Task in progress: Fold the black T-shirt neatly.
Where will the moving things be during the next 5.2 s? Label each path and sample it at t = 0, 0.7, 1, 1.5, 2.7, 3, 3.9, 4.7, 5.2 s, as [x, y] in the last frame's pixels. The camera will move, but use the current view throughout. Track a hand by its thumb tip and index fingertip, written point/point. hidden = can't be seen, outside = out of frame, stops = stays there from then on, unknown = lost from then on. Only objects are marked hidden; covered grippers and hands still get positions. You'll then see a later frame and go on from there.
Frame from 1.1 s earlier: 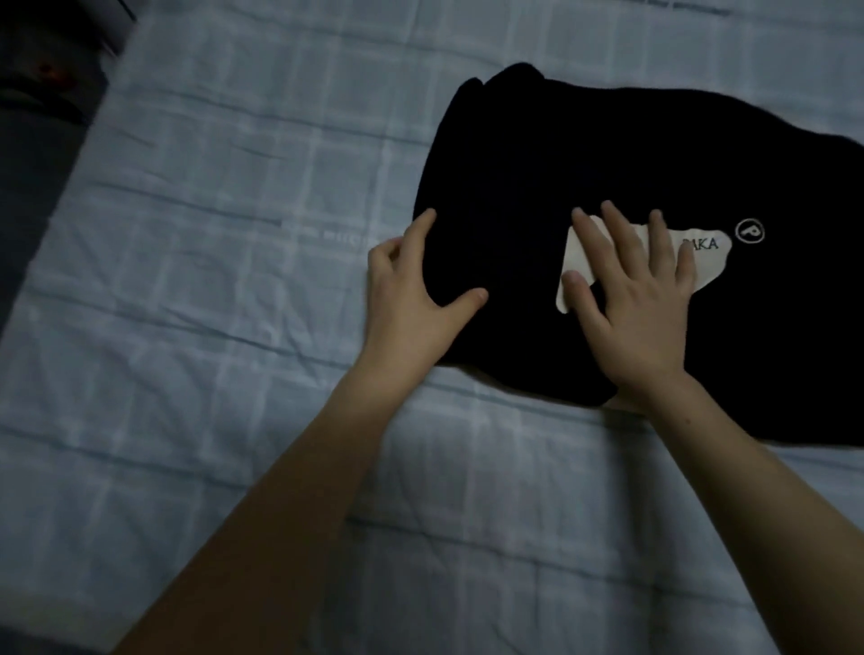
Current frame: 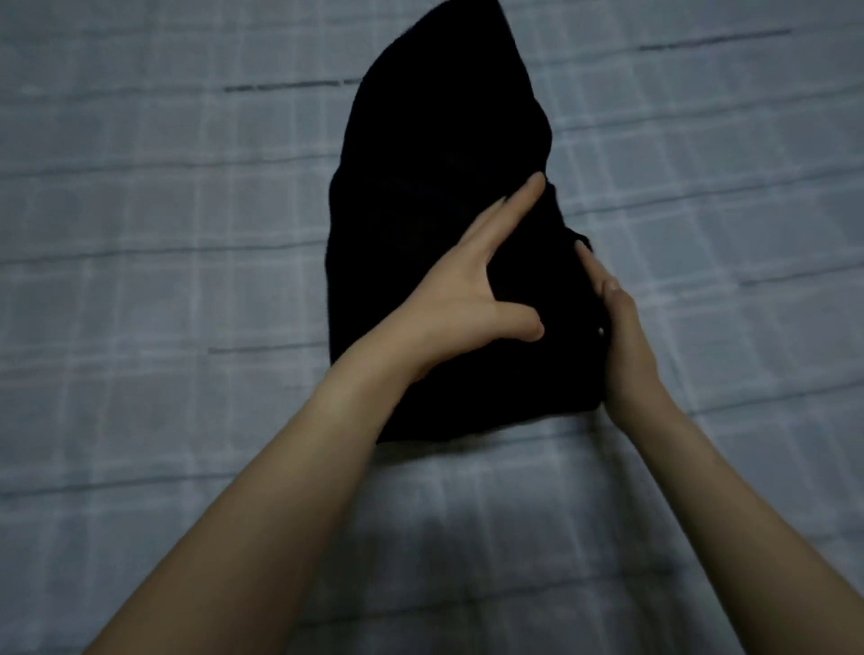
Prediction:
black T-shirt: [452, 243] [477, 258] [477, 256] [476, 255] [485, 263] [493, 280] [536, 402] hidden hidden
left hand: [536, 333]/[537, 186] [561, 360]/[559, 240] [565, 361]/[561, 238] [564, 366]/[561, 245] [423, 229]/[407, 163] [493, 268]/[473, 212] [440, 423]/[353, 259] unknown
right hand: [598, 279]/[575, 245] [625, 283]/[588, 252] [618, 286]/[581, 255] [608, 284]/[591, 247] [569, 312]/[575, 242] [528, 234]/[525, 185] [642, 479]/[673, 308] unknown

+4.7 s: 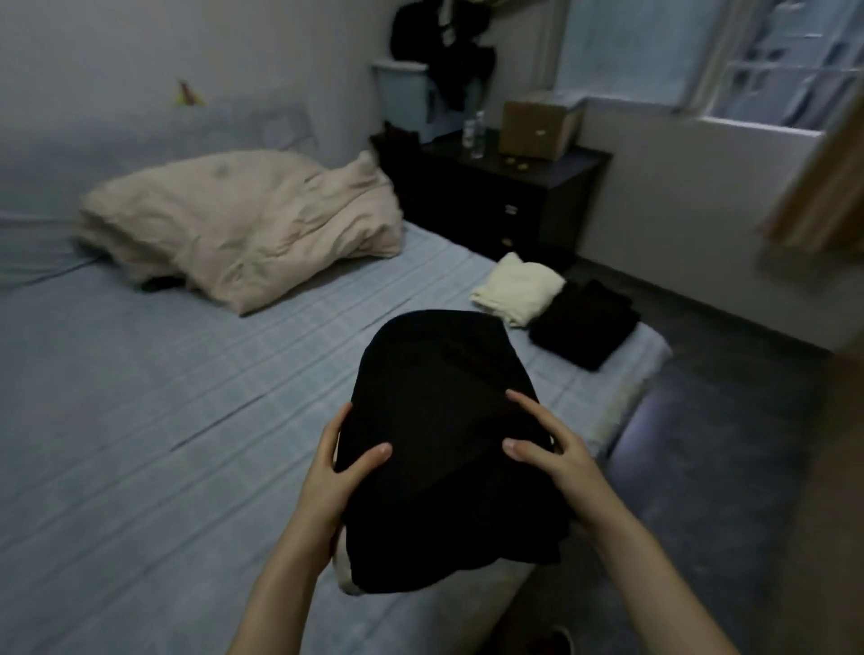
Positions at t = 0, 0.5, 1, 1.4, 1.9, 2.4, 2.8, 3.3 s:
black T-shirt: [445, 452] [654, 402] [699, 313] [653, 262] [560, 246] [533, 265] [526, 273] [541, 254]
left hand: [389, 448]/[359, 398] [624, 381]/[579, 347] [676, 302]/[631, 287] [641, 255]/[601, 251] [558, 248]/[529, 250] [528, 272]/[505, 270] [534, 280]/[515, 274] [538, 253]/[523, 250]
right hand: [503, 447]/[506, 395] [704, 408]/[711, 369] [742, 312]/[733, 289] [680, 260]/[672, 240] [573, 242]/[562, 229] [546, 259]/[533, 248] [538, 272]/[525, 266] [542, 243]/[529, 240]

